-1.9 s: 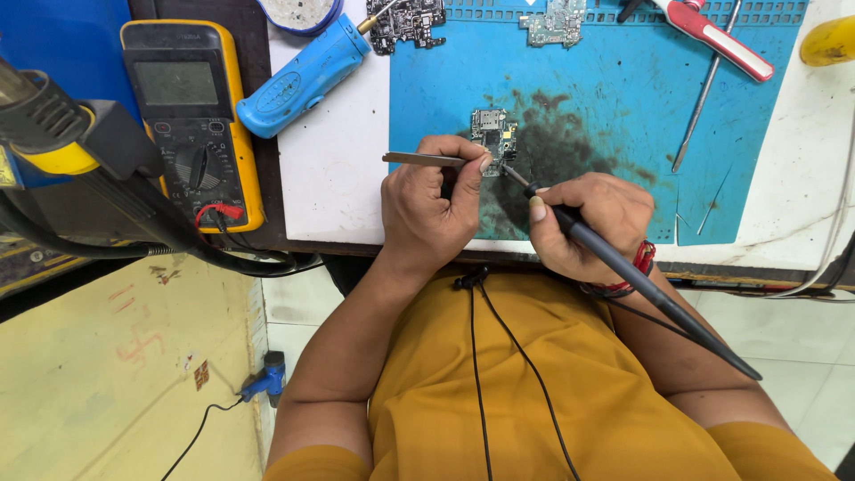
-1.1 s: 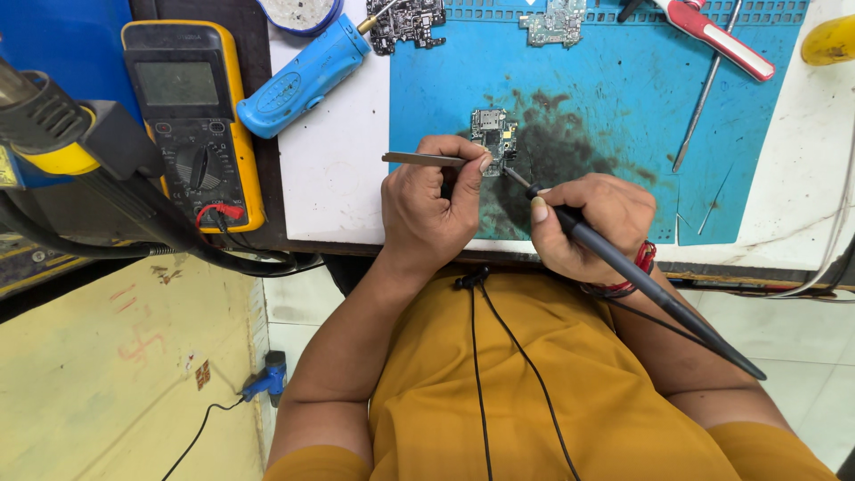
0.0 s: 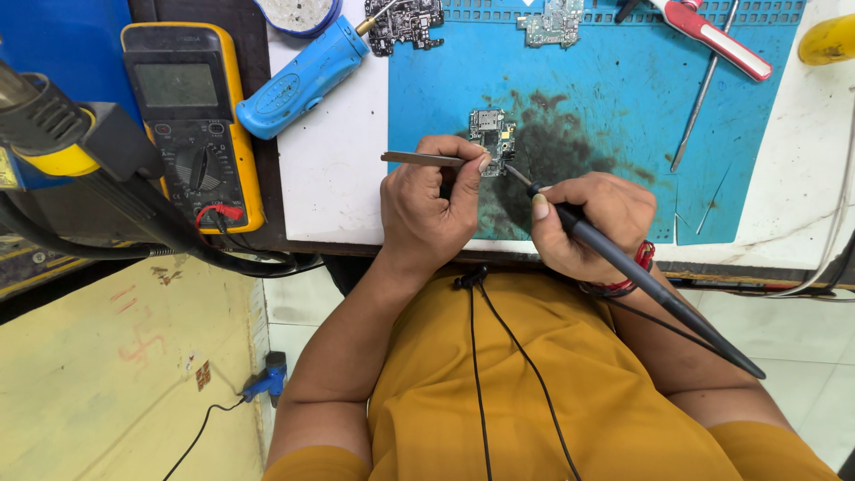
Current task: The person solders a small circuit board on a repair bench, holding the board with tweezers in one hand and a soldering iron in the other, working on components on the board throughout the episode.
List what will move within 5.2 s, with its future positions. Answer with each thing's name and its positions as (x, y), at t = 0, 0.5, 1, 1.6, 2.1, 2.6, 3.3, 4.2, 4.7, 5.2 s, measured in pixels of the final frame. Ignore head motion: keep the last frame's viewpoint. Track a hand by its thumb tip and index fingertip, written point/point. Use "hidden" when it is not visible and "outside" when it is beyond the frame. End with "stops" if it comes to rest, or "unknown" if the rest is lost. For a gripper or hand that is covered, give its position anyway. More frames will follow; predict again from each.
small green circuit board with a black chip: (492, 142) (492, 142) (492, 142) (492, 142) (492, 142) (493, 135) (493, 127) (488, 112) (492, 118) (495, 123)
metal tweezers: (434, 160) (435, 160) (435, 160) (435, 161) (432, 156) (386, 146) (394, 145) (401, 95) (422, 100) (437, 126)
dark grey soldering iron: (597, 242) (597, 240) (596, 243) (596, 241) (599, 236) (532, 161) outside (551, 134) (604, 148) (597, 163)
left hand: (485, 155)/(473, 152) (485, 155)/(473, 152) (485, 156)/(473, 153) (486, 157)/(474, 153) (482, 152)/(472, 149) (437, 137)/(423, 126) (444, 137)/(433, 127) (452, 90)/(438, 82) (475, 95)/(467, 93) (481, 114)/(474, 109)
right hand: (541, 194)/(555, 197) (539, 194)/(555, 197) (539, 193)/(554, 198) (540, 193)/(556, 196) (544, 187)/(558, 187) (477, 173)/(522, 108) outside (516, 128)/(525, 89) (555, 117)/(564, 99) (559, 134)/(561, 127)

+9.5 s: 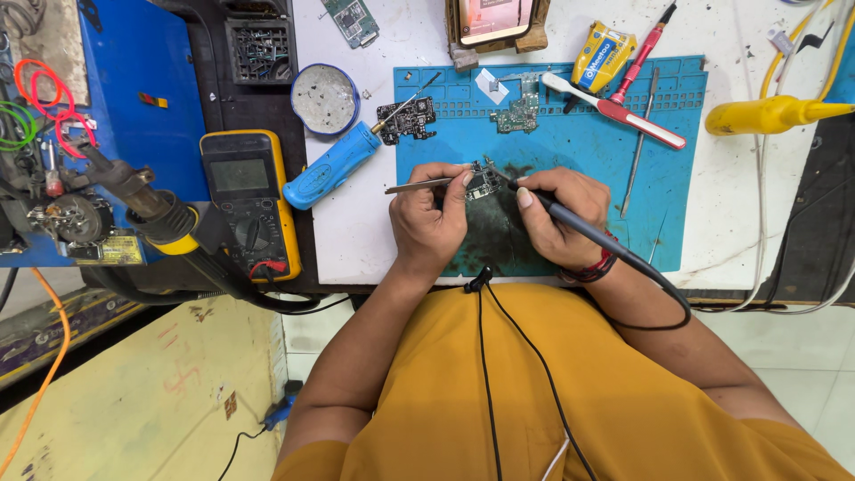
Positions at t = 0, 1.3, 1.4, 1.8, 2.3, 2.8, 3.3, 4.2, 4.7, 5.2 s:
small green circuit board with a black chip: (478, 182) (472, 180) (471, 179) (469, 180) (469, 180) (469, 180) (469, 180) (470, 176) (473, 165) (475, 167)
metal tweezers: (427, 183) (423, 180) (428, 181) (429, 182) (427, 182) (427, 183) (428, 183) (406, 180) (412, 166) (418, 175)
dark grey soldering iron: (561, 214) (570, 217) (567, 221) (559, 221) (559, 222) (559, 224) (559, 225) (554, 225) (530, 230) (560, 226)
left hand: (465, 174)/(455, 172) (464, 176)/(454, 173) (466, 177)/(456, 175) (469, 179)/(459, 177) (465, 178)/(455, 176) (466, 178)/(456, 176) (466, 178)/(456, 176) (443, 172)/(434, 165) (439, 160)/(434, 146) (453, 169)/(445, 165)
right hand: (523, 187)/(524, 181) (531, 194)/(531, 190) (524, 201)/(526, 199) (517, 201)/(523, 203) (518, 200)/(524, 203) (519, 202)/(525, 205) (517, 202)/(524, 204) (508, 184)/(506, 168) (494, 205)/(498, 177) (523, 201)/(526, 195)

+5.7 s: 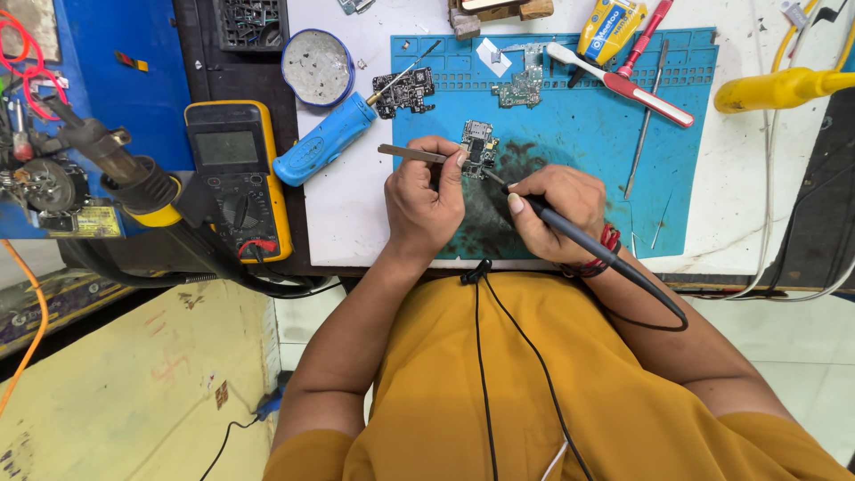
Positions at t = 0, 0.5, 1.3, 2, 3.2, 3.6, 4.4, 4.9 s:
metal tweezers: (423, 155) (424, 156) (424, 156) (424, 154) (414, 171) (426, 164) stops
dark grey soldering iron: (556, 220) (557, 221) (556, 220) (557, 220) (538, 204) (563, 208) (558, 213) (558, 215)
left hand: (462, 151)/(452, 149) (462, 152)/(454, 150) (462, 152)/(452, 150) (461, 151)/(451, 149) (451, 165)/(441, 154) (464, 158)/(456, 154) stops
right hand: (514, 194)/(522, 191) (515, 195)/(521, 192) (516, 194)/(522, 191) (516, 194)/(522, 190) (505, 176)/(513, 139) (519, 182)/(533, 170) (517, 186)/(525, 185) (518, 188)/(526, 187)

